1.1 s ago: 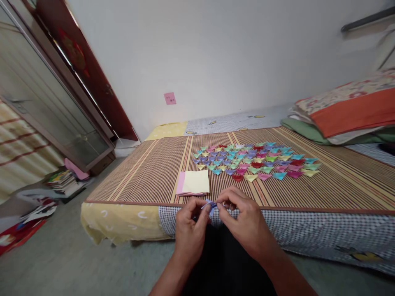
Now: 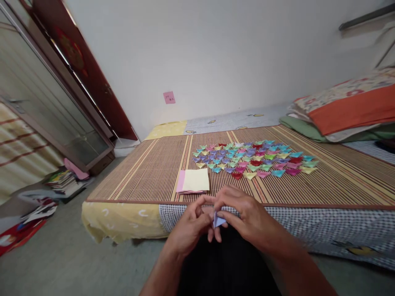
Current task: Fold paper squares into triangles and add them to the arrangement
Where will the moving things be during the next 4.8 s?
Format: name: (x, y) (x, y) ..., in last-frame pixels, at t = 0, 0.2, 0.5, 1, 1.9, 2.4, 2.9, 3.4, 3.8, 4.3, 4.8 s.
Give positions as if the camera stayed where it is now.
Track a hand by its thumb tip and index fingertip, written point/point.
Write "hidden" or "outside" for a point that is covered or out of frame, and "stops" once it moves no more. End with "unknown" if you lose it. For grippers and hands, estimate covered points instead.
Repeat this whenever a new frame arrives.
purple folded paper triangle: (218, 220) (214, 210) (209, 203) (208, 206) (213, 215) (212, 213) (210, 210) (210, 205) (212, 207) (211, 208) (208, 211)
left hand: (220, 211)/(220, 204) (222, 209)/(220, 196) (214, 200)/(211, 196) (203, 202)/(206, 195) (211, 210)/(213, 215) (211, 206)/(211, 213) (206, 207)/(211, 214) (205, 206)/(210, 213) (205, 207)/(211, 212) (207, 206)/(212, 212) (208, 212)/(211, 216)
right hand: (221, 208)/(217, 215) (219, 203)/(216, 205) (216, 207)/(212, 208) (216, 203)/(214, 212) (216, 206)/(215, 213) (214, 205)/(207, 208) (214, 205)/(211, 211) (220, 201)/(217, 209) (218, 204)/(213, 210) (216, 203)/(215, 211) (216, 207)/(214, 214)

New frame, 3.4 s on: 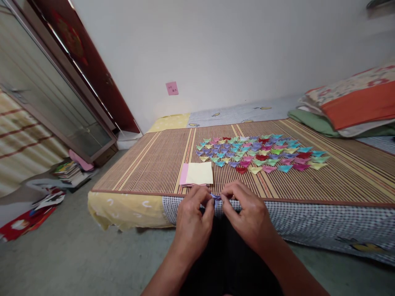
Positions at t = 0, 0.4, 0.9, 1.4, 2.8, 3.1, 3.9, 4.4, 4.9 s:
purple folded paper triangle: (215, 198) (217, 200) (216, 201) (213, 204) (213, 202) (215, 201) (213, 205) stops
right hand: (226, 194)/(223, 202) (224, 197)/(218, 203) (222, 196)/(220, 204) (222, 200)/(220, 207) (221, 205)/(221, 213) (221, 202)/(221, 210) (218, 200)/(219, 209) stops

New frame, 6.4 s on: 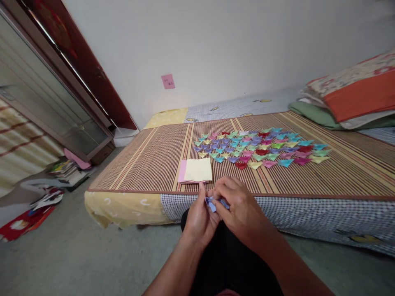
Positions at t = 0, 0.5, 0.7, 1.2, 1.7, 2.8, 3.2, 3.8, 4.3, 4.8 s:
purple folded paper triangle: (212, 204) (216, 200) (216, 199) (215, 196) (218, 196) (217, 150) (216, 150) (207, 152) (211, 157) (211, 158)
left hand: (205, 180)/(217, 192) (215, 192)/(212, 194) (213, 194)/(210, 198) (214, 193)/(213, 198) (207, 183)/(213, 186) (211, 141)/(222, 145) (202, 140)/(212, 142) (200, 144)/(209, 147) (206, 141)/(214, 153) (207, 141)/(220, 154)
right hand: (217, 197)/(218, 205) (220, 193)/(222, 202) (219, 195)/(220, 203) (218, 195)/(218, 202) (224, 193)/(224, 200) (219, 147)/(217, 150) (219, 148)/(218, 150) (213, 147)/(212, 148) (213, 154)/(209, 155) (212, 154)/(211, 156)

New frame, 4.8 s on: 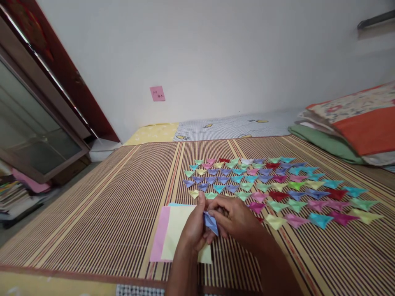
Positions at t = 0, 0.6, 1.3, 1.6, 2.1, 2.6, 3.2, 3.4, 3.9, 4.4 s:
purple folded paper triangle: (211, 222) (215, 206) (210, 199) (210, 198) (207, 197) (207, 196) (203, 196) (203, 197) (208, 200) (209, 200)
left hand: (203, 189)/(225, 211) (211, 194)/(216, 198) (213, 197)/(208, 190) (212, 205)/(207, 200) (209, 201)/(210, 202) (208, 199)/(209, 202) (199, 198)/(203, 199) (198, 199)/(202, 199) (202, 202)/(207, 202) (204, 201)/(209, 203)
right hand: (212, 212)/(211, 218) (219, 200)/(220, 206) (216, 199)/(218, 205) (217, 197)/(217, 203) (213, 197)/(213, 200) (207, 197)/(207, 200) (203, 197)/(206, 201) (205, 197)/(207, 203) (213, 196)/(212, 198) (212, 197)/(207, 199)

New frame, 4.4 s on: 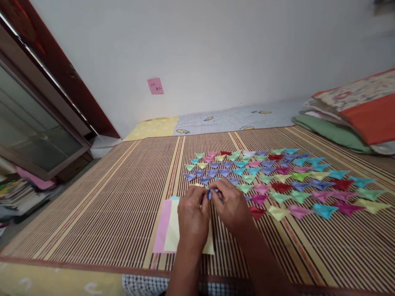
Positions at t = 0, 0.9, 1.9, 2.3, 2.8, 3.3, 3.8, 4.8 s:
purple folded paper triangle: (210, 193) (209, 192) (210, 193) (208, 194) (208, 193) (207, 196) (205, 200) outside
left hand: (205, 194)/(211, 196) (202, 193)/(207, 195) (208, 191)/(206, 189) (206, 188)/(205, 189) (206, 186)/(206, 192) (204, 188)/(205, 193) (187, 181)/(190, 183) (180, 183)/(180, 182)
right hand: (213, 190)/(209, 192) (217, 189)/(216, 192) (220, 190)/(219, 196) (217, 191)/(217, 196) (217, 191)/(218, 197) (217, 191)/(217, 196) (217, 196)/(217, 201) outside

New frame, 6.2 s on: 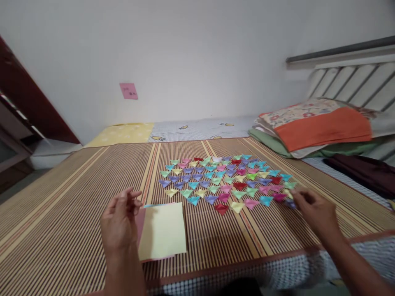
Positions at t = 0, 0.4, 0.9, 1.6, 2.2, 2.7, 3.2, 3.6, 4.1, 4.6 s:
pale yellow paper square: (163, 230) (163, 230) (157, 227) (150, 228) (152, 185) (164, 192) (175, 187) (170, 179) (165, 186) (166, 185)
left hand: (130, 191)/(132, 190) (77, 208)/(81, 208) (97, 203)/(99, 202) (124, 197)/(126, 196) (145, 188)/(157, 187) (159, 191)/(161, 189) (165, 194)/(162, 202) (156, 190)/(155, 199) (164, 189)/(158, 187) (173, 191)/(169, 194)

